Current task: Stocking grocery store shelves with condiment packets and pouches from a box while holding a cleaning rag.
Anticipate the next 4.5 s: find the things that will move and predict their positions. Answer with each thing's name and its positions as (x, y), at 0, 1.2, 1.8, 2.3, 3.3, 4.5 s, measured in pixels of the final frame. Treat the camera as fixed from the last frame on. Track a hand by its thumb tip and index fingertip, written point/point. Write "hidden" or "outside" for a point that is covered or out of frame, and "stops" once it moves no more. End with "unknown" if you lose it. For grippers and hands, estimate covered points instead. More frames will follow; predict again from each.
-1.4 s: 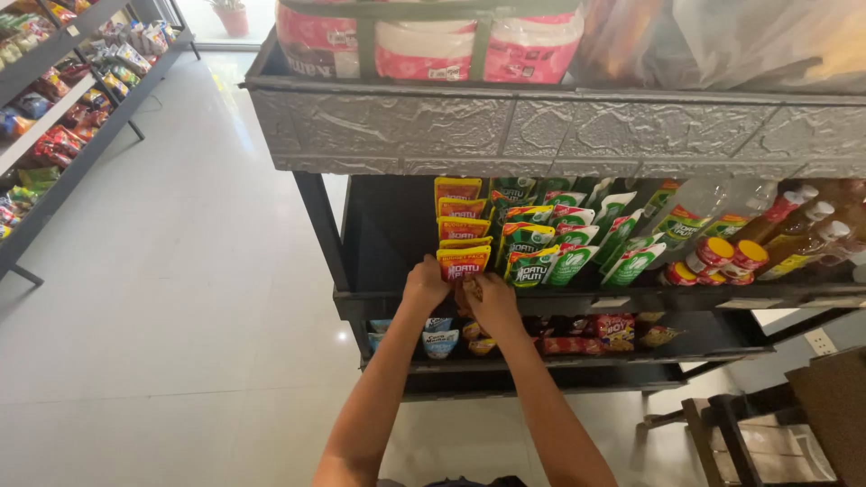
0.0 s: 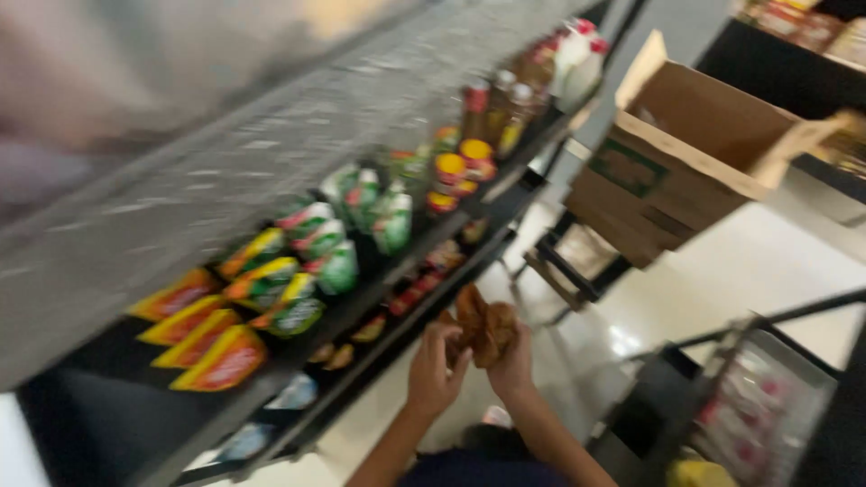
orange cleaning rag: (483, 326) (735, 111) (647, 147) (662, 143) (690, 138) hidden
left hand: (465, 348)/(455, 332) (646, 61)/(646, 57) (627, 68)/(624, 74) (625, 71)/(623, 78) (623, 84)/(617, 78) (640, 117)/(644, 76)
right hand: (517, 317)/(496, 309) (784, 104)/(753, 120) (646, 131)/(652, 113) (601, 155)/(604, 126) (642, 130)/(630, 111) (678, 101)/(670, 95)

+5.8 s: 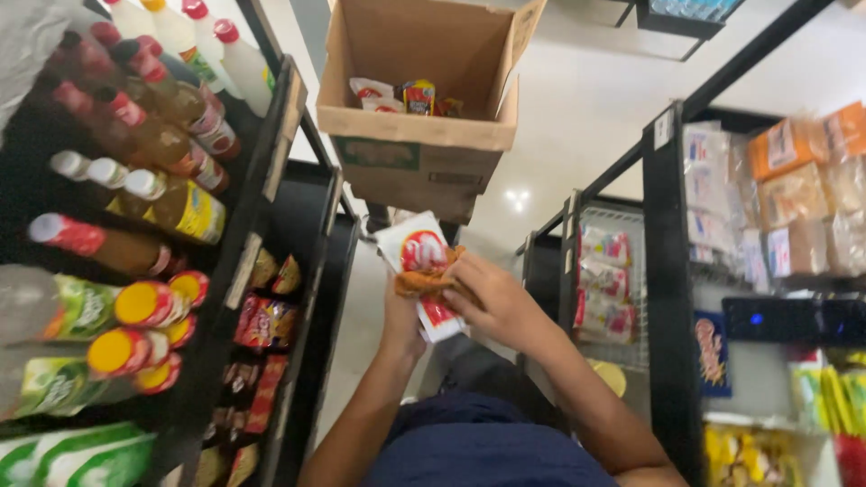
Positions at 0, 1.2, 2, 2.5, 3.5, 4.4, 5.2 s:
orange cleaning rag: (428, 280) outside outside outside outside outside outside
red and white soy sauce pouch: (429, 271) outside outside outside outside outside outside
red and white soy sauce pouch: (401, 249) outside outside outside outside outside outside
left hand: (416, 271)/(428, 253) outside outside outside outside outside outside
right hand: (450, 294)/(448, 276) outside outside outside outside outside outside

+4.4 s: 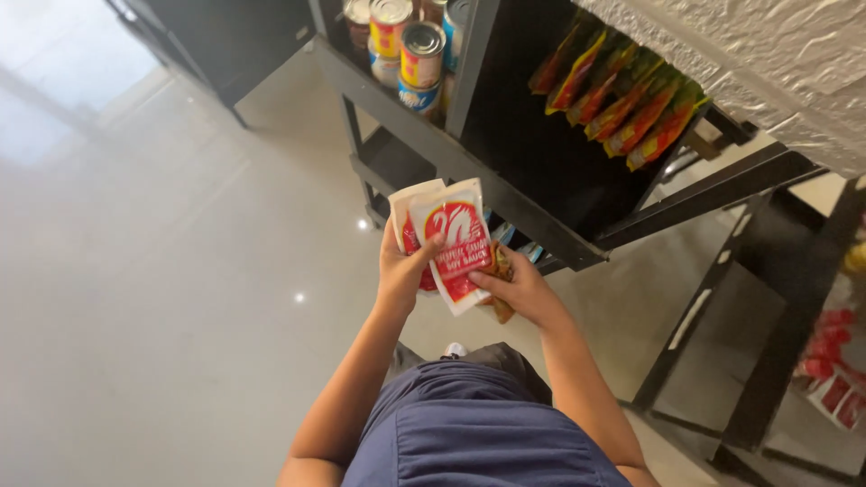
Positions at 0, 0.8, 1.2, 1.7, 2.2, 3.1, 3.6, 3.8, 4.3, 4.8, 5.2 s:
orange cleaning rag: (499, 281) (508, 204) (477, 171) (451, 225) (471, 169) (454, 238) (536, 125) (544, 117) hidden hidden hidden
red and white soy sauce pouch: (456, 243) (419, 156) (418, 212) (422, 153) (408, 189) (471, 156) (576, 57) (572, 52) (576, 25) (512, 8) (512, 8)
red and white soy sauce pouch: (410, 227) (423, 139) (443, 189) (423, 143) (441, 179) (461, 164) (435, 99) (449, 107) (466, 111) (503, 206) (536, 189)
left hand: (444, 239)/(421, 208) (435, 153)/(432, 128) (454, 200)/(456, 184) (433, 159)/(435, 134) (448, 187)/(451, 160) (465, 182)/(466, 134) (440, 95)/(431, 70) (456, 98)/(450, 78) (473, 89)/(471, 76) (516, 162)/(539, 171) (525, 182)/(558, 189)
right hand: (478, 275)/(476, 257) (497, 206)/(502, 208) (491, 154)/(494, 169) (403, 218)/(406, 178) (477, 170)/(497, 159) (459, 182)/(498, 160) (545, 84)/(595, 48) (556, 71)/(598, 29) (559, 50)/(599, 41) (542, 142)/(563, 115) (531, 195)/(560, 165)

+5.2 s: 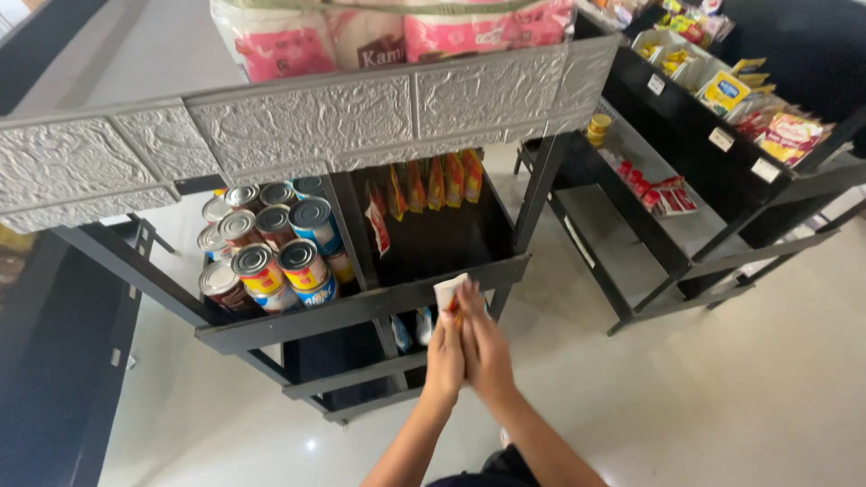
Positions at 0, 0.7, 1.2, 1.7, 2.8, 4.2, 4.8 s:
orange cleaning rag: hidden (424, 332) (467, 351) (438, 385) (453, 246) (448, 282) (452, 269)
red and white soy sauce pouch: (377, 223) (377, 223) (377, 223) (377, 223) (361, 221) (378, 257) (386, 251)
red and white soy sauce pouch: (452, 311) (426, 362) (435, 356) (417, 340) (442, 244) (414, 242) (414, 246)
left hand: (444, 314)/(461, 297) (407, 344)/(430, 335) (411, 341)/(421, 332) (399, 328)/(403, 328) (402, 244)/(382, 233) (403, 287)/(382, 268) (434, 303)/(416, 280)
right hand: (465, 320)/(461, 288) (432, 312)/(423, 286) (438, 355)/(446, 334) (421, 372)/(431, 337) (437, 231)/(444, 226) (410, 268)/(429, 259) (437, 278)/(443, 260)

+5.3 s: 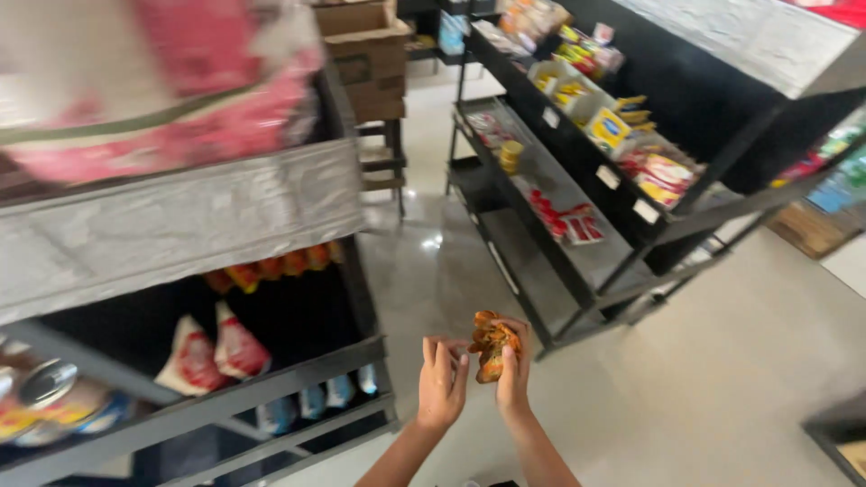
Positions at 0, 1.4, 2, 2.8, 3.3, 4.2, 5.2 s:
orange cleaning rag: (491, 344) (439, 117) (376, 25) (331, 34) (304, 39) outside (433, 80)
red and white soy sauce pouch: hidden hidden (317, 21) hidden hidden (346, 25) (429, 118)
left hand: (463, 355)/(463, 342) (416, 105)/(414, 105) (336, 49)/(332, 46) (281, 6)/(287, 14) (297, 20)/(292, 20) (343, 17)/(353, 17) (422, 100)/(423, 102)
right hand: (505, 345)/(496, 325) (439, 108)/(435, 108) (380, 20)/(377, 18) (307, 89)/(304, 89) (316, 44)/(312, 45) (367, 11)/outside (435, 68)/(430, 73)

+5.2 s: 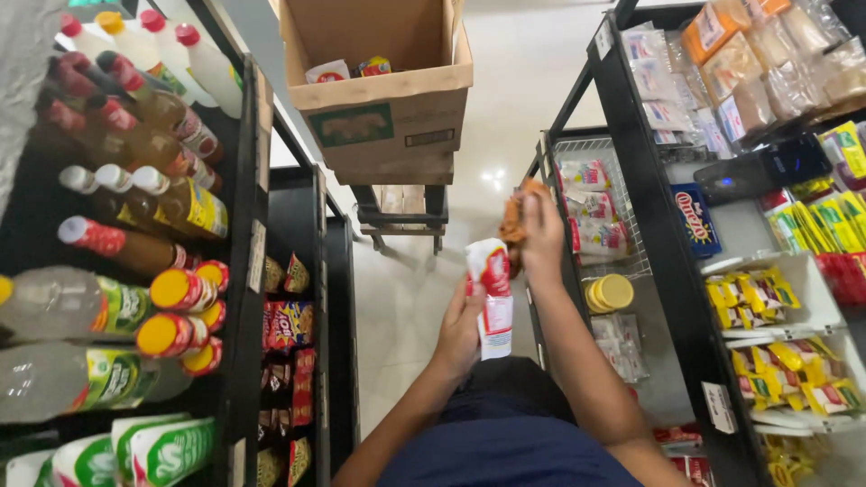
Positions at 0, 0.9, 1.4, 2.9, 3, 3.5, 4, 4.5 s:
orange cleaning rag: (520, 219) (574, 411) outside outside outside outside outside outside
red and white soy sauce pouch: (491, 295) (529, 408) outside outside outside outside outside outside
left hand: (479, 288)/(486, 267) (519, 397)/(522, 382) outside outside outside outside outside outside
right hand: (532, 198)/(520, 196) (591, 400)/(591, 406) outside outside outside outside outside outside

